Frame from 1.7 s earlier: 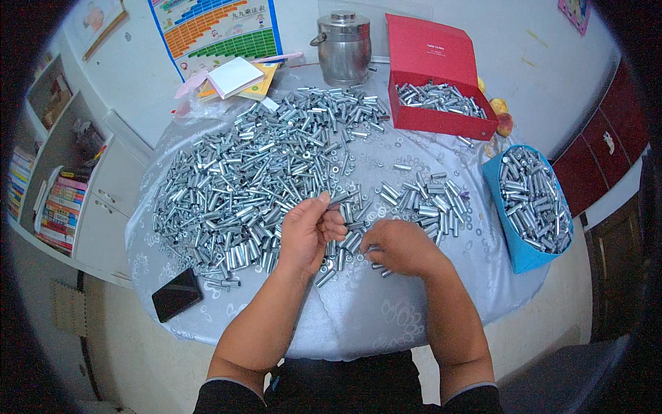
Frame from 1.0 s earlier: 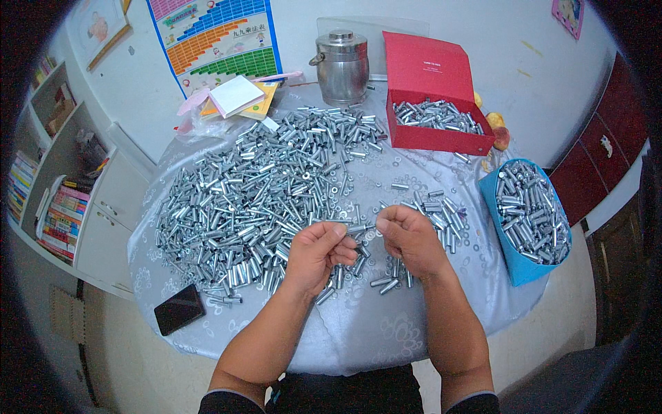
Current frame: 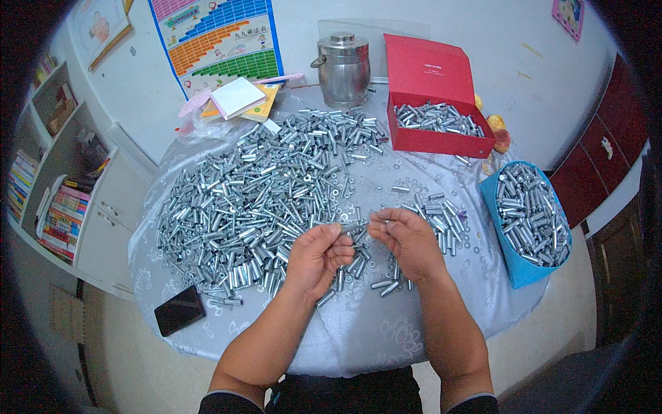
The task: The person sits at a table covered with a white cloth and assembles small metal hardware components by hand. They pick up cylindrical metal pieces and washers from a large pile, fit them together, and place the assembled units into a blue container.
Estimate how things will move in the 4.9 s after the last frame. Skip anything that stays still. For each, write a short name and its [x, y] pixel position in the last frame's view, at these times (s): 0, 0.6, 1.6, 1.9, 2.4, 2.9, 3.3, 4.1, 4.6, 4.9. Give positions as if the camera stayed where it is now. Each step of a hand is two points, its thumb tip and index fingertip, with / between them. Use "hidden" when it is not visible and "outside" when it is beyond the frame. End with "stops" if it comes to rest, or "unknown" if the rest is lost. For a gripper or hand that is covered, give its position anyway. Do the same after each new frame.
left hand: [333, 226]/[340, 231] [333, 226]/[340, 230] [334, 227]/[340, 230] [334, 227]/[339, 233] [335, 228]/[340, 234] [334, 227]/[340, 235] [333, 227]/[338, 235] [343, 236]/[346, 229] [350, 241]/[352, 230] [349, 238]/[351, 228]
right hand: [387, 221]/[378, 214] [375, 226]/[370, 215] [369, 236]/[369, 221] [370, 235]/[370, 221] [370, 235]/[371, 223] [371, 237]/[371, 224] [372, 237]/[372, 221] [374, 232]/[375, 228] [384, 216]/[378, 231] [377, 230]/[379, 232]

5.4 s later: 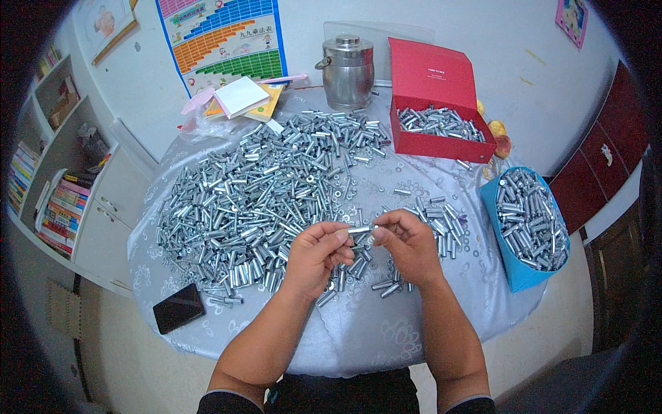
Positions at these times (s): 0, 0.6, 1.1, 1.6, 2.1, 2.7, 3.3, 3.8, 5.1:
silver expansion bolt with sleeve: [359, 230] [359, 231] [357, 231] [356, 229] [368, 237] [451, 252] [511, 259] [524, 252] hidden
small silver hex nut: [374, 229] [377, 231] [373, 231] [371, 228] [381, 238] [465, 256] [516, 263] [531, 259] hidden
left hand: [341, 233]/[346, 227] [342, 232]/[347, 227] [339, 231]/[344, 225] [340, 232]/[345, 225] [354, 238]/[359, 229] [444, 256]/[448, 245] [507, 257]/[509, 253] [520, 252]/[524, 246] [504, 229]/[505, 219]
right hand: [376, 234]/[377, 226] [381, 232]/[381, 238] [374, 237]/[375, 240] [373, 235]/[373, 229] [386, 242]/[385, 238] [465, 262]/[464, 257] [517, 266]/[513, 263] [533, 260]/[530, 253] [523, 248]/[532, 238]

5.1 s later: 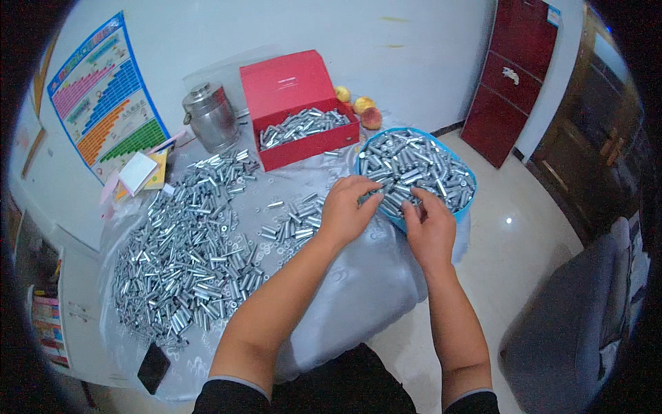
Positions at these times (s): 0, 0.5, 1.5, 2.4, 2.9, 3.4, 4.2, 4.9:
silver metal sleeve tube: hidden hidden [235, 257] [230, 255] [227, 254] [226, 256] [225, 264] [216, 259]
silver threaded bolt: hidden hidden hidden [259, 231] [244, 238] [241, 247] [234, 253] [223, 261]
left hand: [378, 197]/[377, 187] [241, 245]/[241, 239] [234, 266]/[231, 257] [228, 264]/[223, 255] [225, 263]/[221, 256] [224, 263]/[221, 253] [233, 267]/[230, 256] [207, 259]/[209, 249]
right hand: [407, 206]/[415, 193] [294, 226]/[297, 208] [243, 255]/[245, 254] [252, 241]/[250, 225] [245, 233]/[245, 221] [240, 243]/[239, 233] [239, 246]/[241, 240] [235, 267]/[235, 259]

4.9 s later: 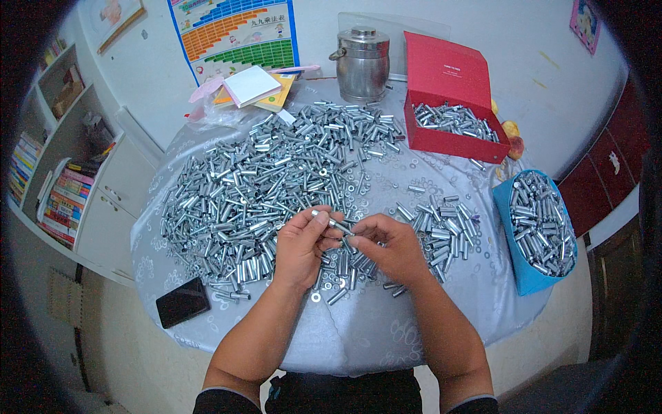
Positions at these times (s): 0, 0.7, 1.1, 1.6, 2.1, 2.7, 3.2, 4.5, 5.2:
silver metal sleeve tube: [333, 223] [329, 221] [336, 225] [343, 231] stops
silver threaded bolt: [342, 229] [334, 222] [337, 222] [350, 228] stops
flat silver washer: hidden hidden hidden [375, 221] [360, 227] [348, 231] stops
small silver spring washer: hidden hidden hidden hidden hidden hidden [376, 234] [359, 229] [352, 230]
left hand: [324, 218]/[328, 208] [334, 225]/[335, 209] [338, 234]/[339, 221] [343, 240]/[345, 227] stops
right hand: [356, 241]/[357, 232] [388, 214]/[397, 211] [383, 228]/[387, 220] [378, 221]/[378, 220] [368, 227]/[364, 221] [393, 219]/[393, 213] [382, 235]/[384, 233] [370, 228]/[369, 227] [402, 216]/[403, 212]

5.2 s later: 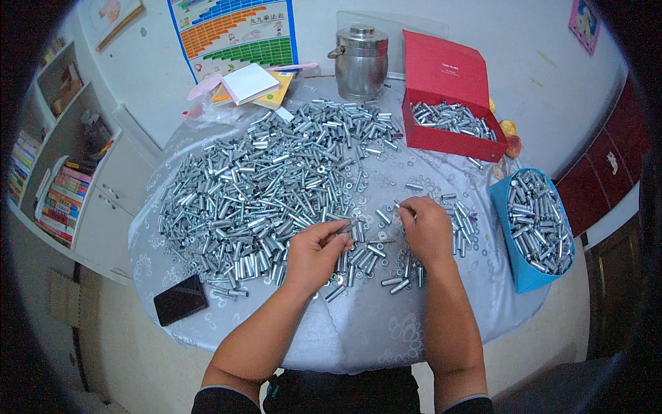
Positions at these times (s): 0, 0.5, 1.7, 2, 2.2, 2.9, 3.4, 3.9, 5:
silver metal sleeve tube: [342, 230] [344, 232] [348, 234] [349, 235] [350, 236] [353, 233] [355, 223] [355, 229] [453, 250]
silver threaded bolt: [351, 226] [352, 228] [355, 230] [355, 231] [356, 232] [360, 229] [363, 222] [362, 230] [460, 252]
small silver hex nut: hidden [380, 228] [358, 228] [359, 229] [361, 229] [366, 226] [369, 221] [369, 230] [465, 254]
left hand: [344, 237]/[345, 225] [345, 239]/[347, 226] [348, 245]/[350, 229] [349, 245]/[351, 230] [349, 246]/[351, 230] [349, 245]/[350, 229] [343, 231]/[348, 223] [338, 228]/[343, 223] [440, 247]/[445, 241]
right hand: [399, 213]/[401, 210] [384, 227]/[385, 219] [363, 231]/[368, 226] [361, 235]/[369, 228] [362, 233]/[370, 228] [366, 232]/[372, 226] [367, 230]/[368, 219] [366, 229]/[369, 225] [462, 259]/[465, 249]

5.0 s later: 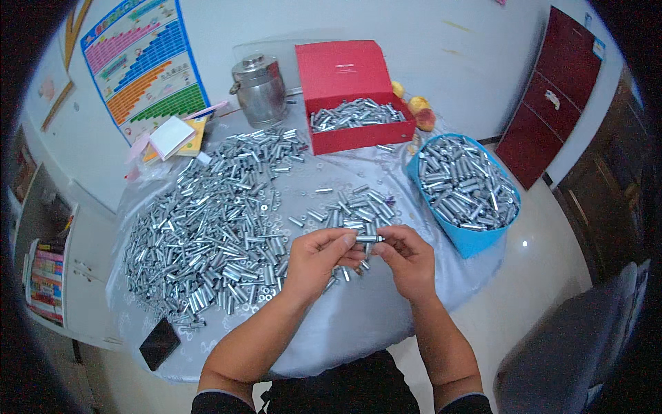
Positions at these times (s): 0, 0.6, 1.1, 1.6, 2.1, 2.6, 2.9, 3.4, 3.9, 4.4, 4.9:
silver metal sleeve tube: [366, 239] [444, 214] [474, 180] [479, 183] hidden hidden hidden hidden hidden hidden hidden
silver threaded bolt: [373, 239] [449, 217] [479, 183] [484, 186] hidden hidden hidden hidden hidden hidden hidden
small silver hex nut: [381, 239] [455, 220] [484, 188] [487, 189] hidden hidden hidden hidden hidden hidden hidden
silver threaded bolt: hidden hidden hidden hidden hidden hidden hidden hidden hidden [286, 238] [316, 202]
left hand: [349, 240]/[355, 233] [432, 212]/[434, 206] [462, 176]/[462, 169] [469, 180]/[471, 175] [454, 187]/[453, 180] [351, 225]/[351, 220] [320, 232]/[320, 227] [282, 231]/[284, 228] [245, 241]/[246, 236] [274, 252]/[271, 240] [297, 251]/[304, 234]
right hand: [379, 244]/[380, 234] [450, 227]/[453, 220] [484, 193]/[489, 187] [487, 193]/[492, 187] [476, 194]/[481, 188] [421, 203]/[426, 195] [399, 202]/[405, 196] [350, 211]/[355, 204] [284, 233]/[286, 229] [294, 235]/[296, 232] [317, 210]/[310, 210]

